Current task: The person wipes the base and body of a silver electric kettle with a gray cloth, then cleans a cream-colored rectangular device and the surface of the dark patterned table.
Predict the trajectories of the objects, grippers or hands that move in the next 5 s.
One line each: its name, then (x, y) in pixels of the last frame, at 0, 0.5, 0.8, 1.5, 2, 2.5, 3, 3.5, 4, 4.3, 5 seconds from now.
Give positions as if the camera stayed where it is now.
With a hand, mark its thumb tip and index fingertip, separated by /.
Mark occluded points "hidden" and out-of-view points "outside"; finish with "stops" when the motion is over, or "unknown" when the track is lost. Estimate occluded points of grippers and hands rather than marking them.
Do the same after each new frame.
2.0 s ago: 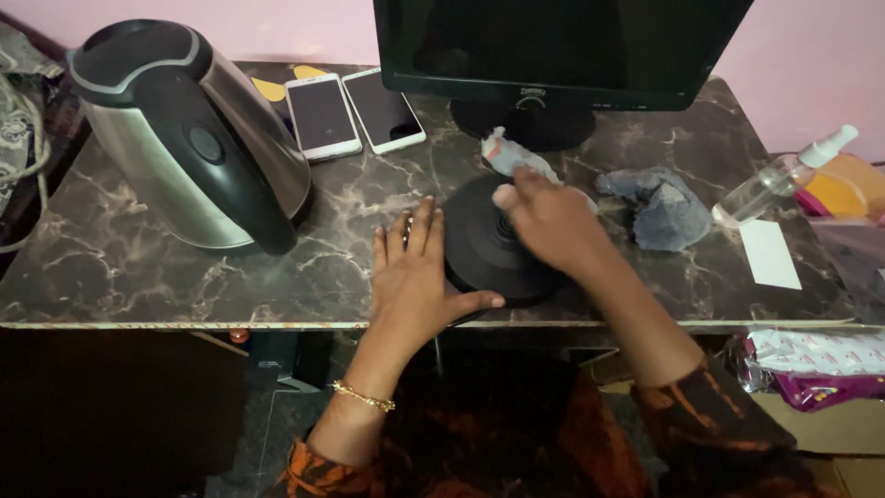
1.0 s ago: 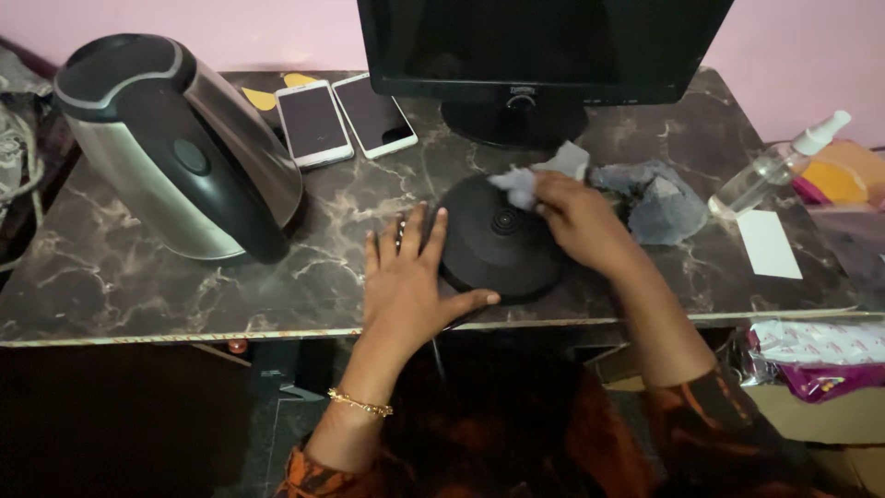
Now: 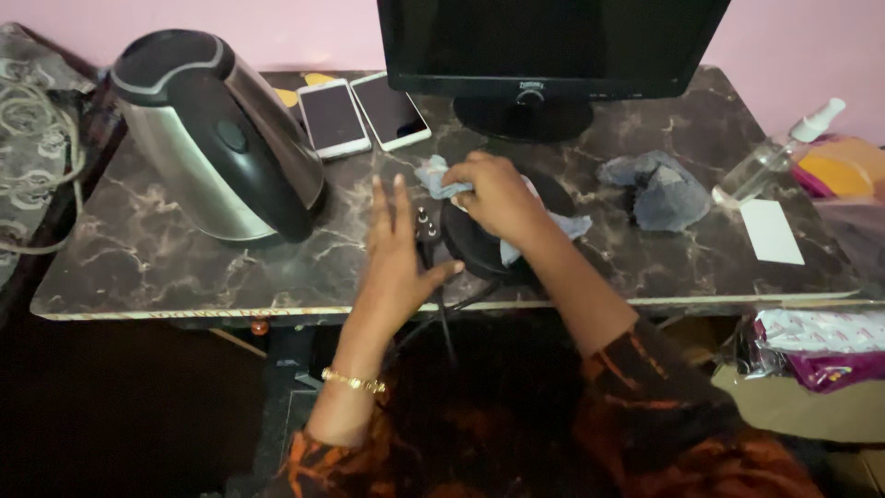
silver electric kettle: (219, 141) (219, 141) (219, 141) (219, 141) (219, 141) (219, 141) (219, 141) (219, 141) (219, 141) (237, 144) (411, 126)
round black kettle base: (506, 228) (506, 228) (506, 228) (506, 228) (506, 228) (506, 228) (511, 224) (508, 224) (495, 246) stops
black power cord with plug: (427, 232) (452, 210) (448, 216) (469, 163) (444, 181) stops
light gray cloth with orange marks: (505, 208) (481, 204) (512, 163) (563, 208) (562, 211) (562, 214) (528, 200) (537, 214) (555, 212) (558, 215) (568, 208)
left hand: (465, 271)/(394, 182) (463, 225)/(439, 185) (459, 209)/(435, 173) (475, 177)/(465, 136) (626, 380)/(621, 295) (659, 454)/(639, 303) (521, 284)/(459, 197) (516, 283)/(452, 205) (322, 219)/(239, 207) (312, 169)/(333, 163) (517, 125)/(508, 150)
right hand: (460, 203)/(446, 184) (461, 180)/(448, 169) (530, 147)/(517, 142) (553, 198)/(559, 177) (554, 198)/(558, 176) (553, 199)/(559, 177) (516, 233)/(514, 189) (527, 214)/(536, 206) (552, 198)/(571, 171) (530, 217)/(557, 180) (591, 213)/(580, 185)

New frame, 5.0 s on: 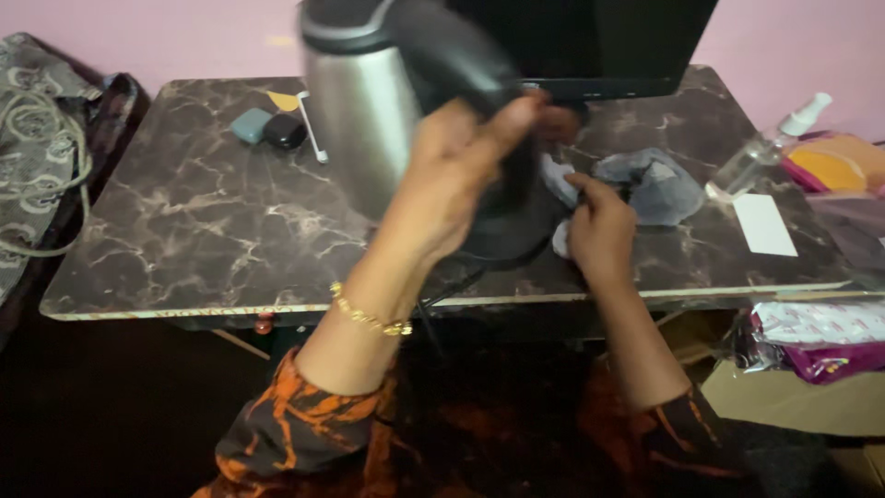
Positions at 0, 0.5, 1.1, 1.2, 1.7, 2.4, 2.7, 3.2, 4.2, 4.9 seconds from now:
silver electric kettle: (408, 111) (519, 112) (497, 132) (496, 131) (499, 144) (503, 135) (488, 131) (477, 128) (490, 147) (413, 164)
round black kettle base: (505, 228) (505, 228) (505, 228) (505, 228) (505, 228) (505, 228) (505, 228) (505, 228) (505, 228) (366, 263)
black power cord with plug: (441, 166) (441, 166) (441, 166) (441, 166) (441, 166) (441, 166) (441, 166) (441, 166) (441, 166) (285, 204)
light gray cloth with orange marks: (564, 201) (613, 225) (604, 231) (602, 232) (593, 238) (614, 237) (562, 215) (541, 271) (565, 273) (548, 293)
left hand: (512, 109)/(504, 137) (675, 110)/(657, 122) (655, 128)/(626, 142) (651, 132)/(626, 131) (562, 122)/(560, 30) (540, 128)/(546, 37) (535, 130)/(537, 41) (536, 129)/(533, 41) (464, 304)/(411, 208) (315, 317)/(308, 269)
right hand: (587, 205)/(576, 178) (647, 193)/(633, 184) (595, 202)/(611, 178) (602, 198)/(616, 172) (592, 200)/(608, 164) (567, 221)/(566, 186) (580, 190)/(589, 163) (561, 210)/(579, 128) (566, 208)/(578, 200) (490, 228)/(493, 199)

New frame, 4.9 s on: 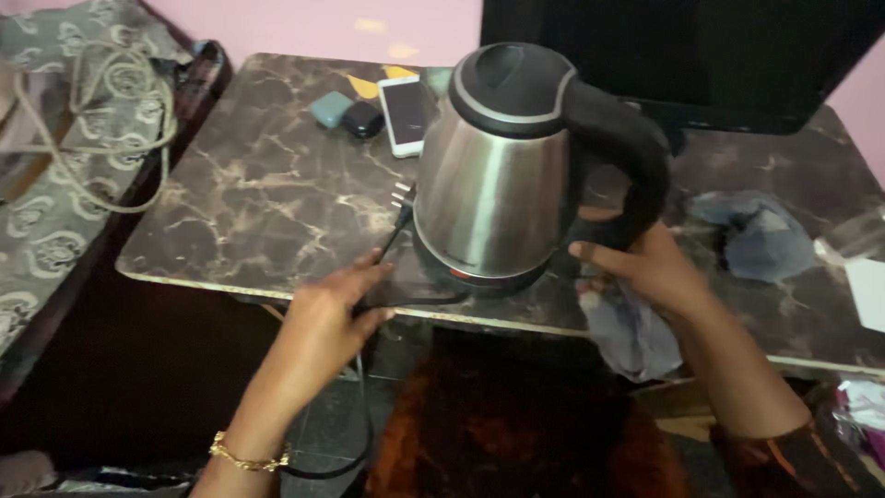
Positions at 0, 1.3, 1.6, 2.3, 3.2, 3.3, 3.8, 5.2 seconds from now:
silver electric kettle: (505, 169) (243, 27) outside outside outside stops
round black kettle base: (484, 279) (283, 141) (278, 104) (260, 75) (252, 79) stops
black power cord with plug: (405, 205) (224, 117) (223, 75) (212, 64) (213, 67) (213, 66) (208, 61) (201, 62)
light gray cloth with orange marks: (629, 325) (440, 183) (423, 164) (418, 147) (512, 95) (512, 93) (485, 110) (496, 119)
teal earbud case: (330, 109) hidden hidden hidden hidden hidden (321, 107) (304, 121)
white smartphone: (405, 115) (405, 115) (405, 115) (405, 115) (405, 115) (405, 115) (405, 115) (359, 70)
left hand: (385, 313)/(385, 263) (221, 163)/(211, 124) (208, 128)/(211, 100) (205, 109)/(194, 75) (213, 107)/(206, 94) stops
right hand: (576, 247)/(578, 215) (357, 98)/(354, 86) (347, 66)/(350, 63) (359, 47)/(364, 44) (379, 46)/(390, 29) (386, 46)/(392, 25) (359, 136)/(357, 104) (375, 118)/(385, 68)

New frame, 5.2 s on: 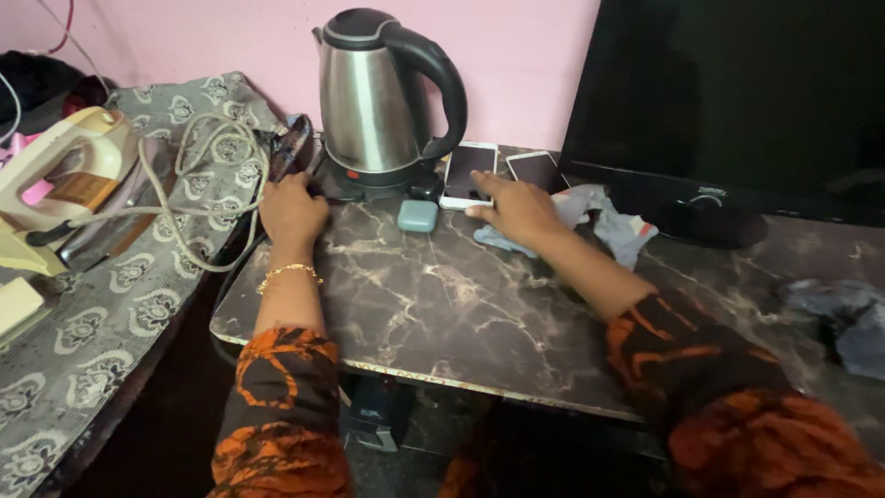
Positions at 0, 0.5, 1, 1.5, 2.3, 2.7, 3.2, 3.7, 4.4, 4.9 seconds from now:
black power cord with plug: (315, 158) (321, 162) (319, 164) (326, 162) (335, 162) stops
light gray cloth with orange marks: (588, 219) (612, 244) (582, 240) (542, 186) (643, 341) (531, 349) (519, 337) (300, 395) (351, 408) (394, 388)
cream rectangular power bank: (17, 307) (17, 307) (17, 307) (17, 307) (17, 307) (17, 307) (17, 307) (0, 324) (47, 317) (263, 270)
white smartphone with gold edge: (535, 173) (528, 182) (519, 181) stops
left hand: (315, 197)/(311, 182) (321, 200)/(316, 186) (321, 203)/(311, 183) (329, 205)/(314, 182) (345, 356)/(314, 299) (529, 372)/(503, 311) (447, 380)/(429, 348) (48, 319)/(35, 316) (75, 342)/outside (262, 330)/(210, 284)
right hand: (470, 213)/(481, 169) (529, 224)/(530, 195) (544, 244)/(560, 201) (550, 201)/(554, 179) (598, 384)/(603, 342) (493, 354)/(487, 297) (499, 388)/(484, 334) (351, 374)/(300, 370) (368, 380)/(329, 378) (414, 344)/(386, 333)

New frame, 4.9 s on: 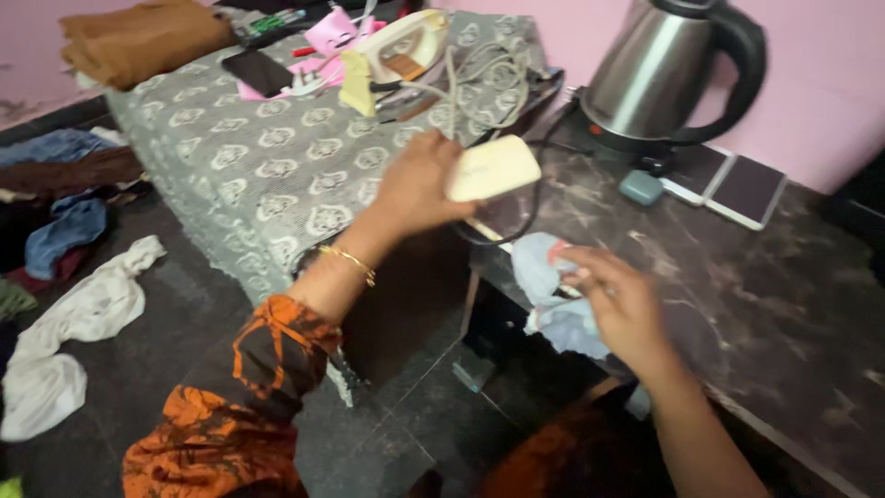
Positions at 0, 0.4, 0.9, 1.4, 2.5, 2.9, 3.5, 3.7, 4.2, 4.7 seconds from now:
light gray cloth with orange marks: (556, 293) (842, 394) outside outside stops
dark gray cloth: outside outside outside outside outside outside outside (806, 336) (848, 316) (824, 326)
cream rectangular power bank: (481, 172) (716, 302) (834, 378) (821, 363) (814, 361) (799, 365) (795, 355) stops
left hand: (474, 207)/(458, 157) (694, 334)/(692, 276) (802, 406)/(809, 352) (760, 391)/(756, 319) (765, 399)/(738, 335) (759, 359)/(727, 360) (770, 406)/(731, 332) (754, 401)/(732, 335) (764, 410)/(730, 335) (767, 410)/(735, 331)
right hand: (584, 273)/(566, 253) outside outside outside outside/(875, 358) outside/(882, 347) (856, 348)/(865, 328) (781, 376)/(769, 352) (820, 350)/(808, 327) (819, 376)/(785, 348)

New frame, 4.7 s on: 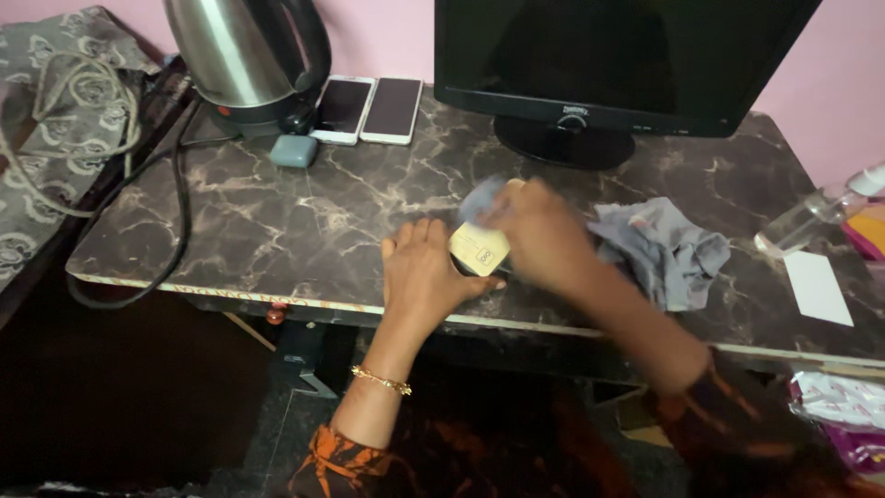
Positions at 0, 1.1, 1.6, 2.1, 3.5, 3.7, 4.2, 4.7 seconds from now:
light gray cloth with orange marks: (661, 252) (661, 252) (639, 236) (589, 228) (575, 214) (596, 210) (547, 215) (524, 254)
dark gray cloth: (485, 202) (650, 184) (634, 172) stops
left hand: (495, 288)/(446, 237) (499, 284)/(448, 245) (501, 287)/(451, 247) (500, 286)/(449, 245) (499, 282)/(448, 241) (499, 283)/(449, 243) (499, 285)/(448, 245) (481, 276)/(446, 236)
right hand: (510, 238)/(482, 230) (670, 213)/(684, 196) (704, 199)/(704, 205) (540, 287)/(533, 286) (633, 242)/(637, 190) (697, 193)/(700, 180) (553, 204)/(531, 164) (477, 297)/(455, 253)

